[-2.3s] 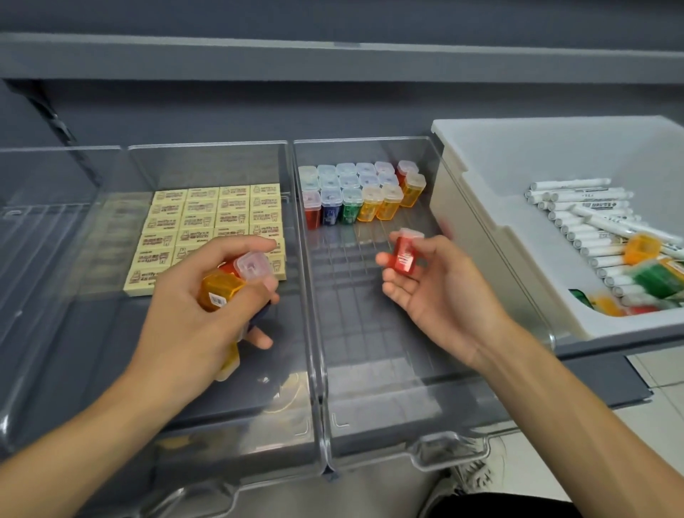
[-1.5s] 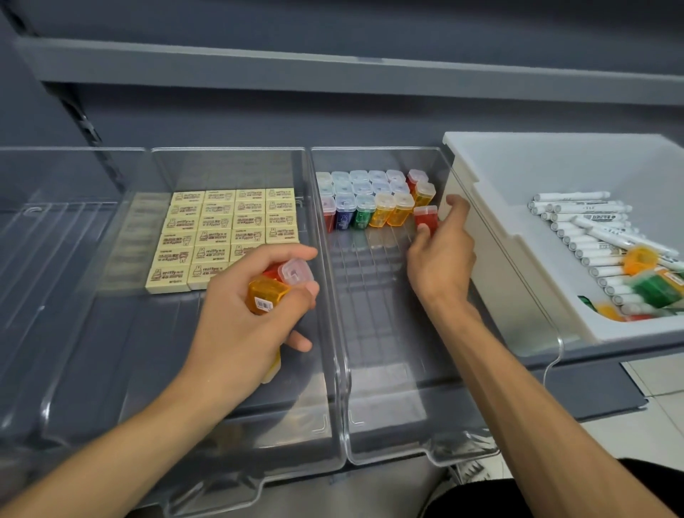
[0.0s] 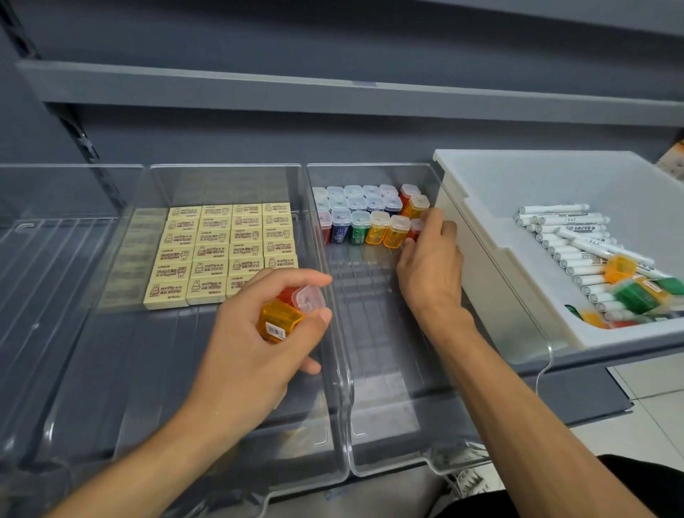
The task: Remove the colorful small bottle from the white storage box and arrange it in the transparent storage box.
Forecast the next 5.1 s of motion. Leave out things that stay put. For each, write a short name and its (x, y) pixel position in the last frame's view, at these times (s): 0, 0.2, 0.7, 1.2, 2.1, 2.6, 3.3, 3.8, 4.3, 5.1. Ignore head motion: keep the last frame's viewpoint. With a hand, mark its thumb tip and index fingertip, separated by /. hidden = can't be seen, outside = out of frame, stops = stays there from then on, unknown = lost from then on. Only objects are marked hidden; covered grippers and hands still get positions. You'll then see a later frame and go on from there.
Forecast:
small red bottle: (301, 299) (302, 298) (303, 303) (298, 293) (337, 247) (388, 264) (333, 236) stops
small orange bottle: (280, 321) (281, 320) (281, 324) (277, 313) (259, 307) (259, 304) (252, 301) (251, 298) (268, 299) (338, 230)
small orange bottle: hidden hidden hidden hidden (266, 385) (267, 378) (257, 374) (254, 370) stops
small dark blue bottle: hidden hidden hidden hidden (294, 333) (292, 328) (281, 326) (279, 322) (273, 336) (280, 336)
left hand: (327, 314)/(340, 287) (328, 312)/(340, 286) (327, 317)/(338, 288) (325, 307)/(321, 264) (313, 296)/(307, 305) (320, 290)/(302, 306) (307, 278)/(289, 319) (311, 275)/(289, 314) (256, 302)/(286, 298) (264, 294)/(291, 311)
right hand: (412, 235)/(421, 216) (397, 235)/(418, 218) (396, 236)/(421, 199) (354, 272)/(355, 275) (349, 242)/(327, 204) (374, 234)/(367, 232) (331, 240)/(333, 230) (331, 239)/(341, 223) (271, 317)/(270, 284) (335, 233)/(318, 214)

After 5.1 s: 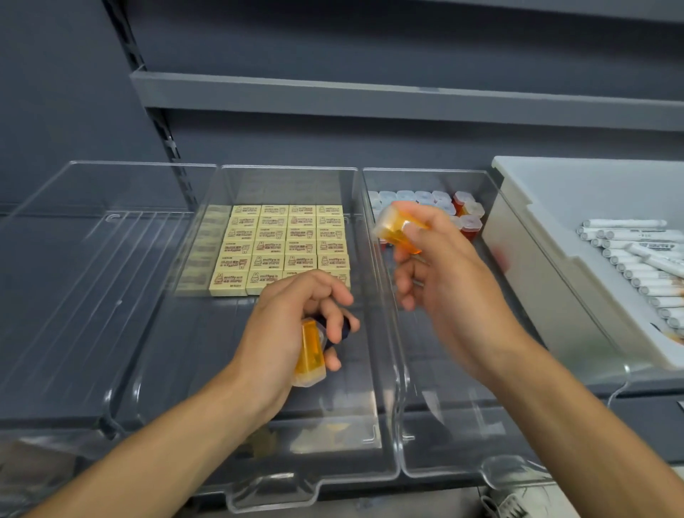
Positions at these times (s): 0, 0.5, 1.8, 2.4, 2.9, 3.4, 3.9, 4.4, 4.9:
small orange bottle: (399, 228) (419, 235) (397, 239) stops
small orange bottle: (309, 352) (290, 323) (298, 332) (318, 353) (326, 344) (392, 261) (402, 264) (408, 260) (450, 246)
small dark blue bottle: (337, 327) (307, 296) (316, 308) hidden hidden (327, 301) (333, 301) (341, 304) (347, 309)
left hand: (323, 285)/(350, 303) (292, 257)/(316, 270) (311, 266)/(325, 288) (327, 276)/(346, 304) (329, 271)/(349, 294) (350, 312)/(367, 292) (376, 286)/(368, 300) (377, 285)/(373, 301) (386, 300)/(382, 308)
right hand: (396, 230)/(381, 211) (436, 206)/(410, 247) (408, 256)/(415, 236) (308, 387)/(319, 338) (307, 382)/(307, 317) (387, 282)/(373, 227) (425, 256)/(387, 263) (413, 230)/(403, 281) (458, 213)/(439, 239)

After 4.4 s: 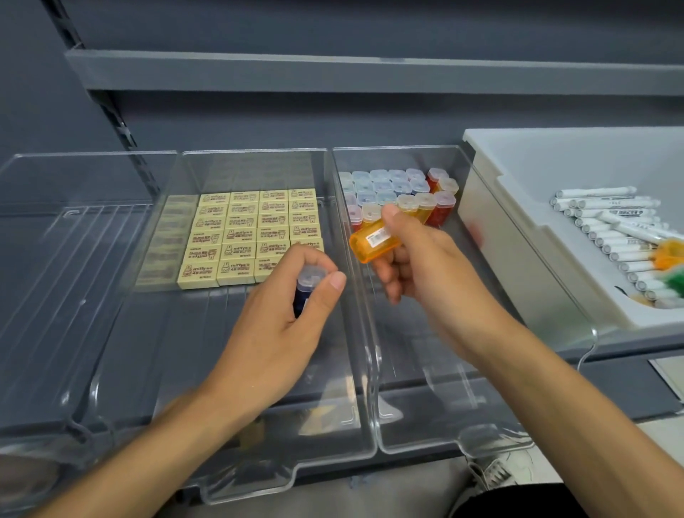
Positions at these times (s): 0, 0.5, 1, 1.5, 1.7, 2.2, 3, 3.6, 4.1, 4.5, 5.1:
small orange bottle: (376, 239) (420, 222) (399, 230) (389, 221) stops
small dark blue bottle: (308, 288) (314, 293) (310, 283) (317, 282) (323, 279) (332, 266) (362, 252) (389, 242) (421, 238) (410, 227) (410, 219)
left hand: (343, 266)/(342, 283) (353, 281)/(351, 289) (344, 272)/(341, 281) (352, 264)/(347, 275) (334, 289)/(350, 265) (346, 275)/(358, 250) (335, 264)/(356, 256) (370, 281)/(375, 261) (372, 266)/(375, 268) (371, 273)/(377, 269) (373, 272)/(378, 272)
right hand: (380, 208)/(372, 260) (427, 189)/(409, 216) (395, 233)/(407, 218) (391, 224)/(402, 219) (394, 226)/(398, 216) (402, 238)/(392, 236) (376, 251)/(376, 238) (396, 242)/(390, 217) (421, 233)/(427, 220) (411, 230)/(414, 212) (418, 221)/(429, 206)

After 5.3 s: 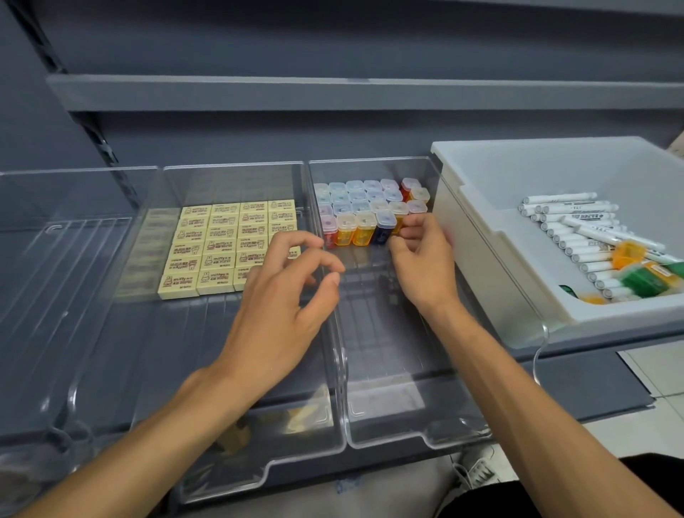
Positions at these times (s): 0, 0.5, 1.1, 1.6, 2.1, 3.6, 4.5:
left hand: (340, 274)/(347, 274) (357, 237)/(365, 219) (615, 181)/(635, 146) (670, 254)/(679, 220) (678, 289)/outside (674, 209)/(672, 222) (373, 138)/(408, 129)
right hand: (396, 236)/(401, 220) (398, 249)/(399, 228) (635, 232)/(640, 201) outside outside outside (514, 103)/(494, 100)

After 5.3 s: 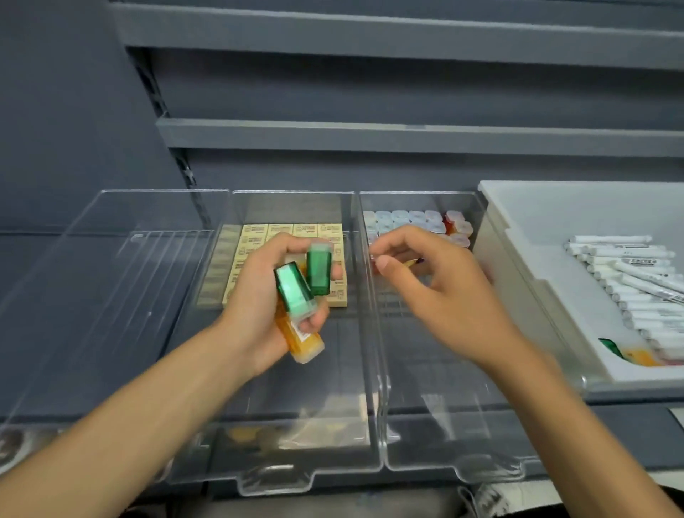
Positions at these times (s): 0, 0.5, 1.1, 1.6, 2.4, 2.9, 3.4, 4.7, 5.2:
small green bottle: (295, 290) (302, 306) (312, 307) (358, 288) (394, 275) (457, 258) (448, 267) (442, 259) (443, 260)
small green bottle: (318, 268) (309, 275) (320, 291) (330, 306) (342, 301) (342, 295) (341, 295) (349, 301) (346, 291)
small orange bottle: (300, 336) (294, 345) (298, 363) (293, 373) hidden hidden hidden hidden hidden
small orange bottle: hidden hidden (295, 317) (313, 318) (317, 315) (329, 314) (337, 314) (344, 323) (341, 318)
left hand: (314, 242)/(334, 254) (299, 250)/(324, 246) (303, 274)/(328, 266) (335, 272)/(361, 257) (367, 314)/(375, 298) (356, 323)/(374, 273) (353, 322)/(367, 269) (360, 328)/(374, 278) (366, 318)/(369, 262)
right hand: (378, 260)/(367, 259) (319, 324)/(325, 308) (301, 328)/(319, 324) (366, 278)/(351, 278) (399, 267)/(385, 247) (459, 259)/(455, 248) (446, 265)/(452, 253) (443, 271)/(452, 249) (421, 273)/(423, 264)

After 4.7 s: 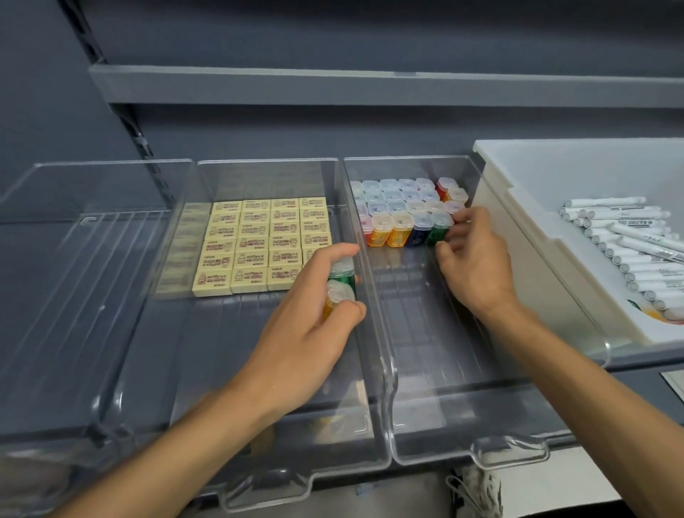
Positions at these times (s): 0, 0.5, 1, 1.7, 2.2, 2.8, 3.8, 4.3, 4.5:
small green bottle: (342, 273) (338, 262) (345, 256) (390, 243) (431, 242) (442, 248) (464, 243) (469, 245) (464, 249)
small orange bottle: (337, 299) (334, 293) (337, 299) (329, 283) (326, 275) (324, 275) (335, 269) (339, 267) (342, 265)
left hand: (357, 304)/(370, 245) (363, 291)/(362, 226) (382, 302)/(360, 227) (361, 276)/(364, 247) (349, 308)/(356, 253) (326, 306)/(351, 251) (342, 293)/(360, 245) (347, 292)/(365, 241) (351, 290)/(372, 240)
right hand: (441, 240)/(449, 216) (421, 239)/(423, 228) (359, 270)/(353, 251) (393, 229)/(387, 237) (441, 229)/(395, 224) (448, 243)/(410, 244) (450, 241)/(466, 238) (463, 254)/(471, 228) (464, 256)/(476, 233)

